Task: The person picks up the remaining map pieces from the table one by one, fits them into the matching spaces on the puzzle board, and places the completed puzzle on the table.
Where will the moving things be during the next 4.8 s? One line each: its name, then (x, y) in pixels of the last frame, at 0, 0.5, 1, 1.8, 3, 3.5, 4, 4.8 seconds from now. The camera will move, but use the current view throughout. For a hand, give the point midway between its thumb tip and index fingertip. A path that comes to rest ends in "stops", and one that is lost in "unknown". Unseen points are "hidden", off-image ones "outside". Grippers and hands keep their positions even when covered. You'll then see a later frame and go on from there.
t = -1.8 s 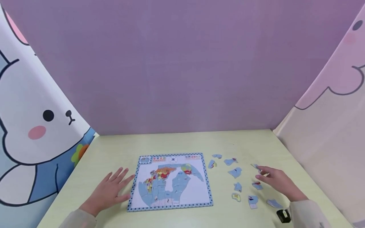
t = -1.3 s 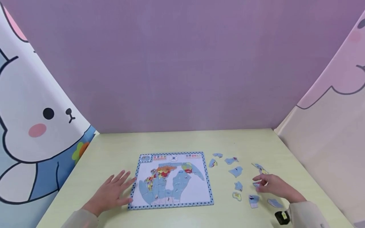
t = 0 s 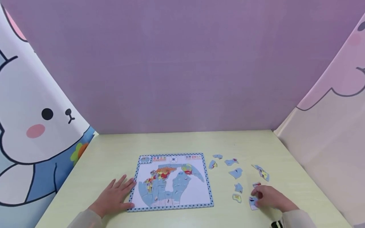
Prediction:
blue and white map piece with dark mark: (253, 203) (253, 202) (253, 203) (246, 199) (236, 195) (230, 193) (224, 193) (214, 191)
right hand: (252, 201) (253, 203) (252, 202) (249, 199) (239, 193) (232, 191) (226, 191) (217, 189)

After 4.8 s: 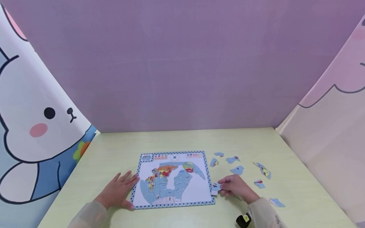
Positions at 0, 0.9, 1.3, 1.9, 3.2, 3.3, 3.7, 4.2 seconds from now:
blue and white map piece with dark mark: (216, 189) (206, 188) (199, 188) (192, 191) (186, 195) stops
right hand: (219, 187) (209, 185) (201, 185) (194, 188) (187, 193) stops

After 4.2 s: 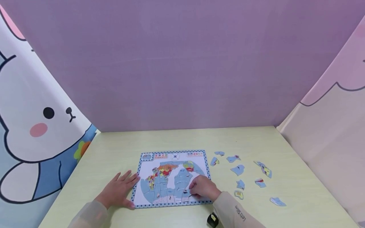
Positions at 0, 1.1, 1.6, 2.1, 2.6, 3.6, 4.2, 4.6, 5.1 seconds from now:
right hand: (188, 193) (189, 193) (189, 193) (191, 192) (196, 192) (222, 197) (242, 194) (257, 193) (273, 193)

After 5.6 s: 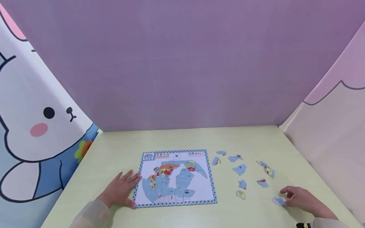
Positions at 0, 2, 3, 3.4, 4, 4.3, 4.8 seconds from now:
light blue ocean map piece with white edge: (279, 201) (276, 201) (272, 198) (269, 193) (253, 186) (245, 187) (233, 188)
right hand: (281, 199) (276, 202) (273, 197) (271, 192) (255, 186) (247, 186) (235, 187)

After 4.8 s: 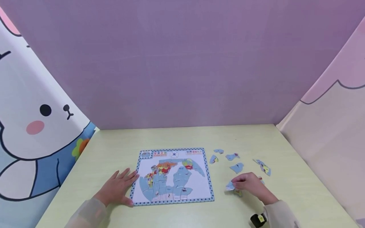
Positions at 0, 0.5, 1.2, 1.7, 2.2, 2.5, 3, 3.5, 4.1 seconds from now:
light blue ocean map piece with white edge: (230, 186) (216, 187) (202, 190) (197, 193) (195, 195) stops
right hand: (232, 185) (216, 185) (203, 188) (198, 191) (196, 192) (195, 191) (195, 194) stops

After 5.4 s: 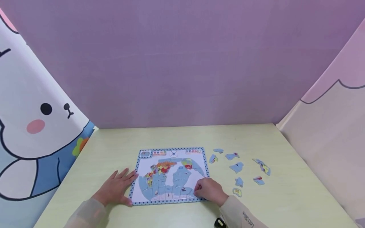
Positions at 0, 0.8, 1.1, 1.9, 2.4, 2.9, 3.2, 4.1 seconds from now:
right hand: (193, 194) (193, 194) (196, 189) (212, 180) (216, 179) (226, 176) (235, 174) (258, 166)

